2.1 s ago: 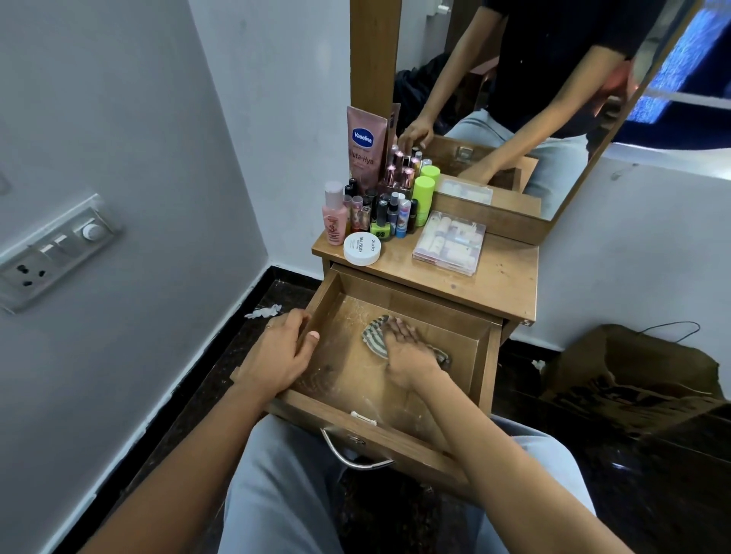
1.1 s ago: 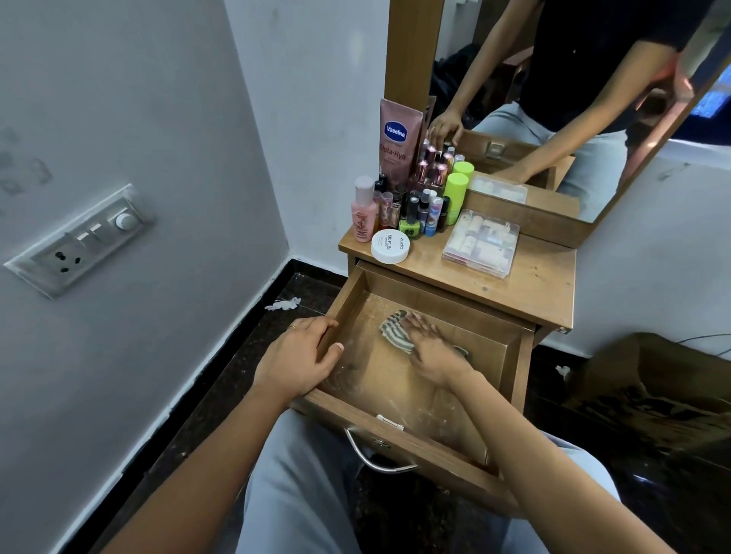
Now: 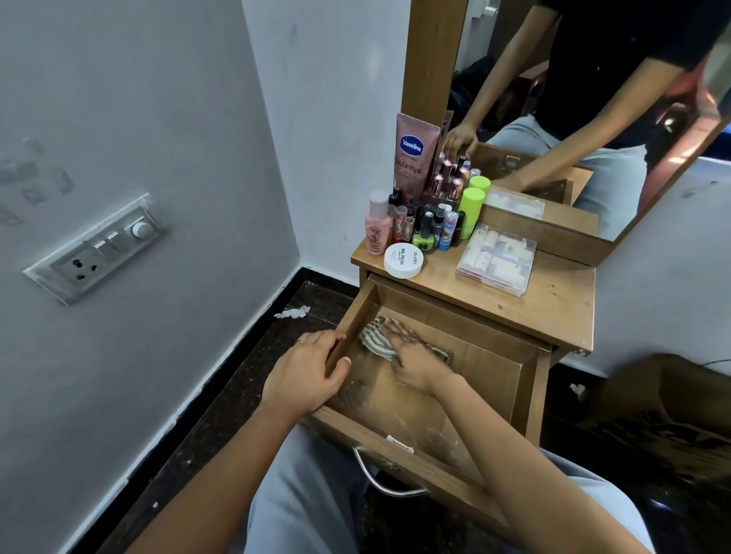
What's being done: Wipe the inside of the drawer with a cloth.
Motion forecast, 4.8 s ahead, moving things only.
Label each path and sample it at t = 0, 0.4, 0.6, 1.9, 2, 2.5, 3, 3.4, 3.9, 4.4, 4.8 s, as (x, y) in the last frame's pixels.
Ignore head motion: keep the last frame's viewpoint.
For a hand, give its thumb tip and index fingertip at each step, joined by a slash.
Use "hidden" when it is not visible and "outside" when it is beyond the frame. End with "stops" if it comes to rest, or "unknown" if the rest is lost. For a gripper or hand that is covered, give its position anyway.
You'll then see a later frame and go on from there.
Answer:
green and white checked cloth: (396, 343) (395, 331) (392, 347) (397, 328) (397, 328) (377, 386) (398, 331) (390, 386) (403, 330) (382, 363) (421, 345)
right hand: (394, 352)/(386, 318) (389, 342)/(381, 305) (390, 355)/(376, 322) (389, 340)/(376, 303) (386, 343)/(374, 305) (387, 405)/(360, 383) (383, 340)/(372, 304) (397, 399)/(361, 369) (396, 335)/(381, 302) (373, 380)/(358, 343) (424, 354)/(395, 328)

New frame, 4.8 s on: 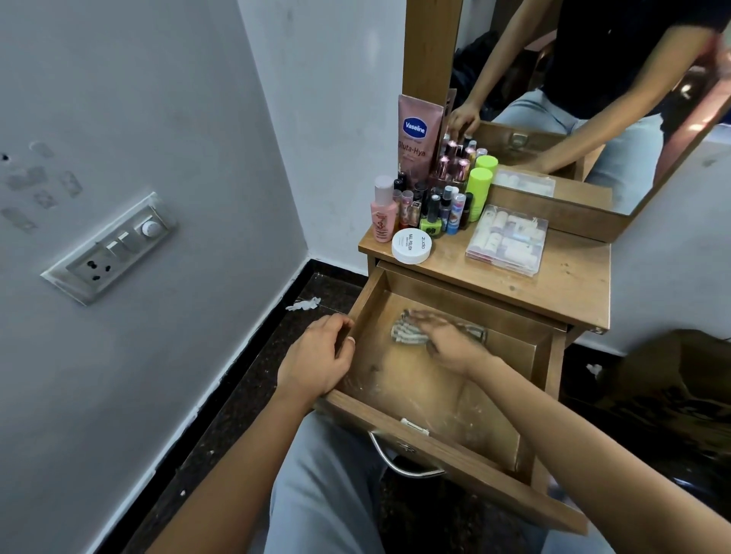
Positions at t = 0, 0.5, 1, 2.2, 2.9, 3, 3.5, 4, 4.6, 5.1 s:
green and white checked cloth: (433, 330) (394, 352) (397, 349) (413, 385) (381, 372) (383, 375) (388, 379) (408, 387) (380, 375) (407, 316)
right hand: (436, 340)/(406, 314) (390, 365)/(367, 344) (375, 358)/(363, 329) (414, 400)/(383, 395) (369, 380)/(352, 381) (377, 384)/(355, 382) (380, 391)/(358, 386) (406, 403)/(378, 399) (370, 384)/(354, 381) (402, 322)/(387, 302)

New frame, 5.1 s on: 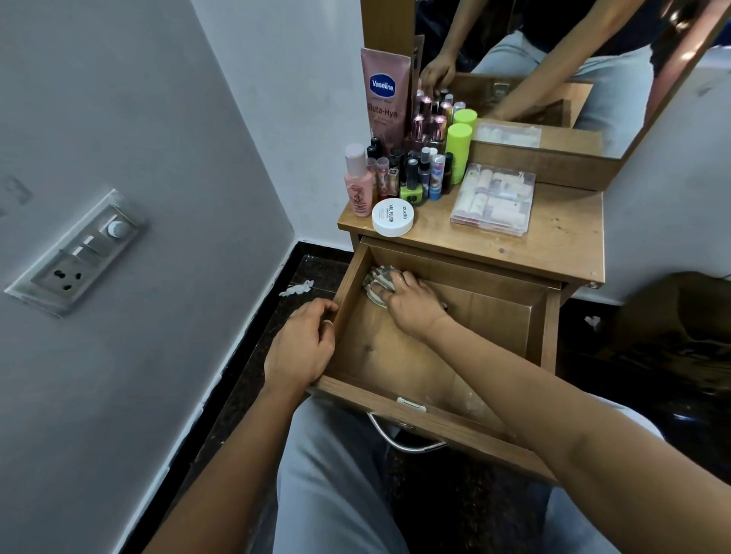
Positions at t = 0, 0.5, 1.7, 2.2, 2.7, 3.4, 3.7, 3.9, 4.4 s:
green and white checked cloth: (396, 290) (476, 326) (427, 312) (382, 333) (459, 334) (480, 373) (474, 341) (450, 345) (450, 334)
right hand: (392, 298)/(374, 278) (472, 324)/(476, 294) (424, 315)/(412, 285) (392, 355)/(366, 334) (443, 341)/(451, 303) (483, 413)/(453, 345) (477, 366)/(464, 294) (462, 368)/(446, 305) (459, 351)/(427, 305)

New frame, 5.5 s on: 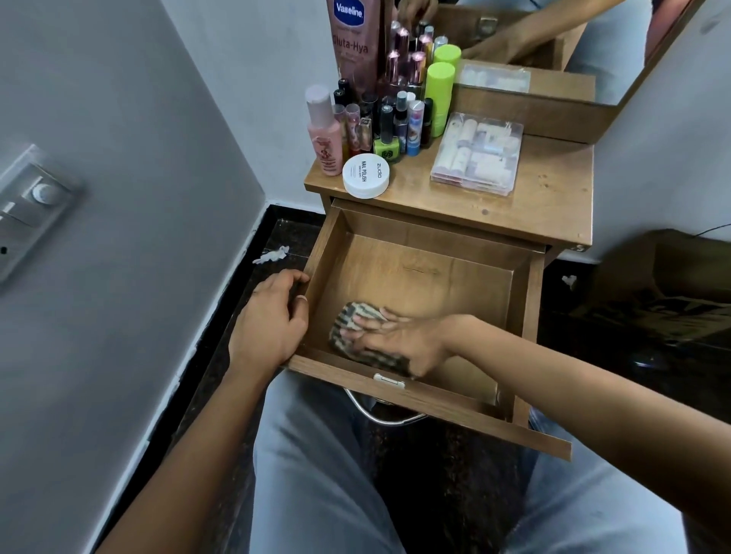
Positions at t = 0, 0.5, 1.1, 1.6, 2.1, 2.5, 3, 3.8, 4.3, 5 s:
green and white checked cloth: (372, 338) (411, 330) (350, 318) (350, 326) (370, 323) (351, 328) (380, 324) (438, 355) (358, 338) (370, 304)
right hand: (411, 363)/(344, 339) (415, 346)/(382, 322) (343, 338)/(331, 306) (340, 336)/(312, 335) (371, 335)/(341, 338) (340, 341)/(327, 342) (379, 342)/(348, 339) (441, 370)/(403, 365) (345, 340)/(327, 339) (345, 294)/(332, 280)

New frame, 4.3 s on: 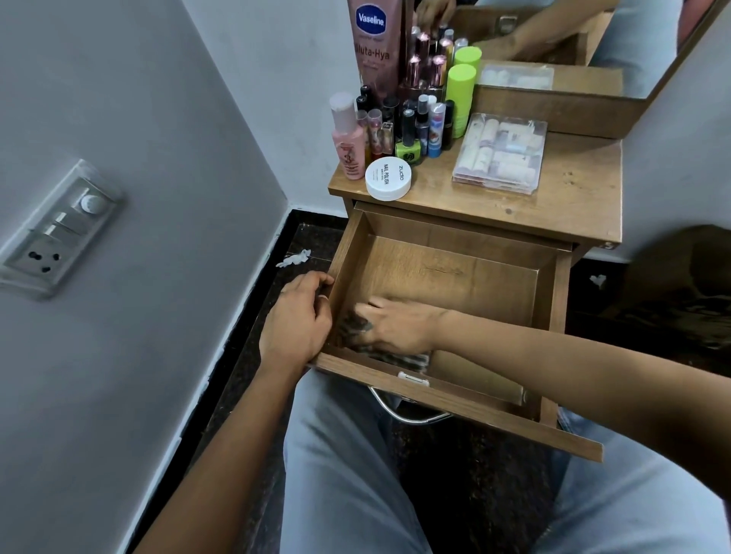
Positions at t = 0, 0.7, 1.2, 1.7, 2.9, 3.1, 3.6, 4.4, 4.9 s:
green and white checked cloth: (382, 338) (393, 305) (377, 336) (373, 336) (384, 305) (369, 331) (383, 305) (393, 270) (412, 283)
right hand: (369, 340)/(351, 339) (368, 295)/(355, 281) (351, 340)/(350, 335) (352, 339)/(346, 337) (376, 300)/(358, 294) (364, 334)/(351, 341) (385, 297)/(351, 296) (399, 272)/(372, 248) (413, 271)/(412, 242)

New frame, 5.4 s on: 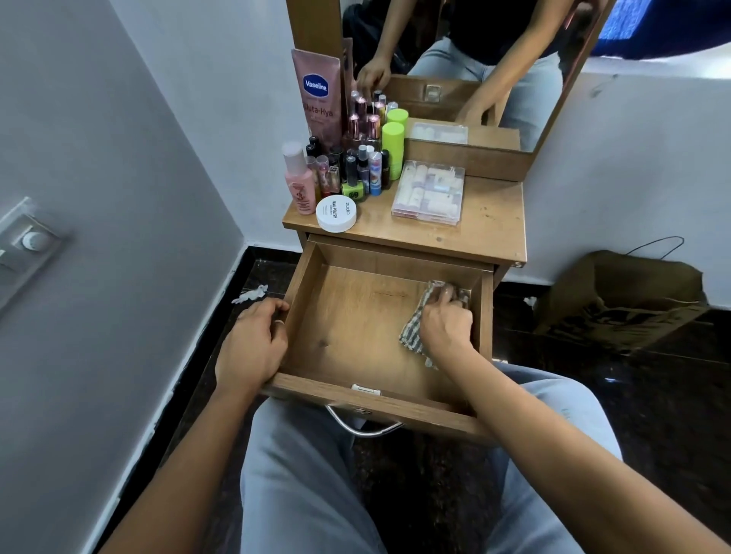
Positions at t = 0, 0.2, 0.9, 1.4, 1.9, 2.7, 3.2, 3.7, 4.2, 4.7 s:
green and white checked cloth: (435, 321) (437, 324) (424, 336) (425, 321) (441, 330) (435, 304) (430, 340) (434, 318) (426, 358) (431, 361)
left hand: (277, 322)/(287, 305) (277, 323)/(286, 306) (279, 321)/(287, 305) (291, 322)/(290, 301) (439, 335)/(446, 298) (458, 314)/(460, 291) (440, 364)/(464, 340) (452, 330)/(463, 305) (433, 381)/(460, 370) (428, 379)/(457, 391)
right hand: (434, 315)/(441, 296) (445, 315)/(454, 301) (411, 331)/(436, 312) (433, 333)/(430, 310) (484, 308)/(495, 286) (485, 313)/(487, 296) stops

